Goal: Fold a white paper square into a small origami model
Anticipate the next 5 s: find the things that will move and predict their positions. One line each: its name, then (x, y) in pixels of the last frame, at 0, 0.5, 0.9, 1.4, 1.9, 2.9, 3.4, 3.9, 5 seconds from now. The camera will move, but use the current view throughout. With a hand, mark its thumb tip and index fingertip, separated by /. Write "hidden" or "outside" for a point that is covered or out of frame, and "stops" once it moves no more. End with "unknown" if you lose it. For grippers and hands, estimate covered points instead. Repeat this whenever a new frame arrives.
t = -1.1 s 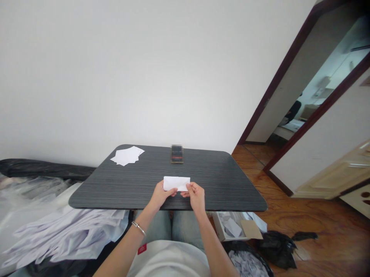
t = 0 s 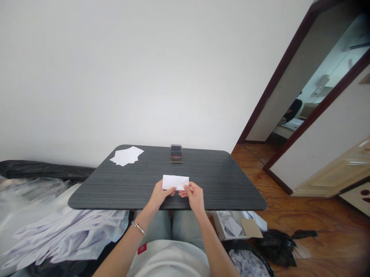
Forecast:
white origami paper square: (176, 182) (175, 181) (175, 182) (175, 182) (174, 182) (173, 181) (177, 180) (185, 178) (175, 183)
left hand: (177, 188)/(174, 184) (177, 187)/(172, 183) (177, 188)/(172, 184) (176, 188)/(172, 183) (176, 187)/(172, 183) (176, 188)/(171, 182) (173, 187)/(167, 176) (162, 182)/(159, 172) (173, 189)/(173, 189)
right hand: (184, 184)/(182, 186) (179, 188)/(178, 188) (177, 188)/(177, 189) (176, 188)/(176, 193) (183, 190)/(185, 192) (178, 185)/(178, 190) (181, 185)/(181, 189) (189, 183)/(189, 188) (185, 184)/(185, 186)

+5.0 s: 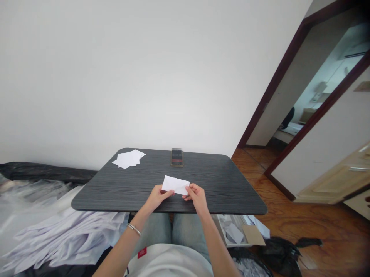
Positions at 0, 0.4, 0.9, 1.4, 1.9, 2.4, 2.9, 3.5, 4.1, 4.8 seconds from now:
left hand: (174, 191)/(175, 191) (172, 190)/(169, 182) (173, 191)/(170, 183) (164, 179)/(165, 176) (170, 187)/(166, 175) (163, 182)/(163, 180) (172, 189)/(173, 188) (173, 190)/(172, 189) (167, 186)/(167, 183) (161, 182)/(166, 182)

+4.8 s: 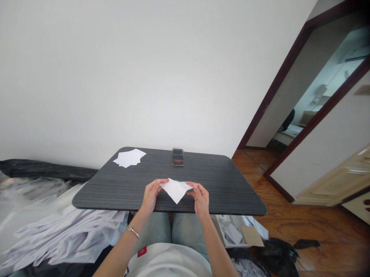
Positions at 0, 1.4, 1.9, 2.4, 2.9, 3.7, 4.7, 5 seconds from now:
white origami paper square: (176, 190) (174, 194) (178, 185) (175, 190) (174, 195) (175, 194) (176, 199) (177, 199)
left hand: (162, 182)/(168, 181) (168, 186)/(168, 182) (172, 191)/(173, 180) (171, 189)/(174, 183) (173, 190)/(173, 190) (174, 191)/(176, 191) (178, 191)/(178, 195) (177, 190)/(178, 194)
right hand: (193, 186)/(189, 185) (181, 196)/(182, 187) (185, 190)/(186, 183) (181, 192)/(179, 187) (179, 194)/(178, 199) (181, 193)/(179, 194) stops

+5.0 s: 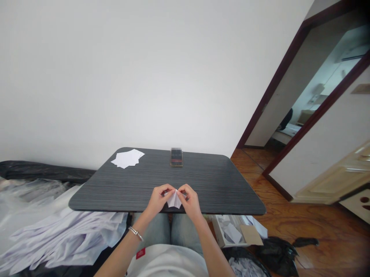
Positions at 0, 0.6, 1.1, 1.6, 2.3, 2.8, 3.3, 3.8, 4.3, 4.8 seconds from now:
white origami paper square: (175, 199) (176, 194) (177, 191) (177, 190) (179, 186) (180, 185) (179, 184) (177, 184) (179, 183) (174, 188)
left hand: (175, 191)/(176, 195) (176, 190)/(175, 191) (174, 189)/(173, 191) (174, 188)/(173, 191) (177, 192)/(173, 191) (179, 195)/(176, 192) (177, 191)/(176, 190) (175, 188)/(172, 188) stops
right hand: (179, 192)/(178, 195) (178, 191)/(179, 194) (181, 188)/(182, 187) (178, 190)/(177, 192) (180, 187)/(180, 190) (183, 185)/(181, 189) (183, 185)/(180, 188) (180, 186)/(177, 187) (179, 187)/(179, 188) (176, 193)/(177, 197)

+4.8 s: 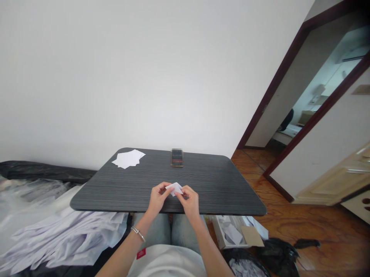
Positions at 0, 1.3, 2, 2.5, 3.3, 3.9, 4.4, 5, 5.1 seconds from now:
left hand: (174, 189)/(174, 187) (176, 191)/(179, 191) (175, 187)/(176, 190) (175, 186)/(175, 189) (177, 187)/(176, 190) (178, 189)/(178, 192) (180, 190)/(182, 200) (182, 192)/(180, 191) (178, 188)/(178, 188)
right hand: (177, 193)/(177, 197) (180, 189)/(178, 190) (180, 190)/(178, 193) (176, 192)/(176, 195) (182, 188)/(181, 190) (181, 188)/(182, 193) (183, 186)/(185, 194) (186, 184)/(186, 190) (184, 186)/(183, 189)

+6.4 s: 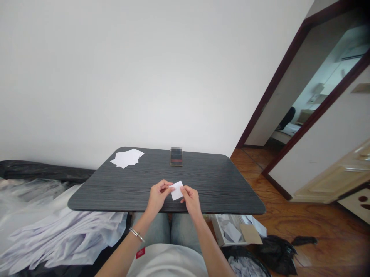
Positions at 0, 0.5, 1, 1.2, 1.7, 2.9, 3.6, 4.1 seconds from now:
left hand: (175, 188)/(173, 187) (175, 188)/(175, 191) (172, 184)/(175, 185) (176, 189)/(175, 186) (172, 187)/(174, 185) (171, 182)/(170, 180) (174, 189)/(174, 187) (177, 192)/(178, 192)
right hand: (181, 187)/(177, 193) (181, 187)/(178, 195) (183, 186)/(179, 195) (181, 187)/(177, 195) (185, 185)/(183, 190) (182, 187)/(182, 184) (179, 190)/(180, 191) (179, 192)/(178, 189)

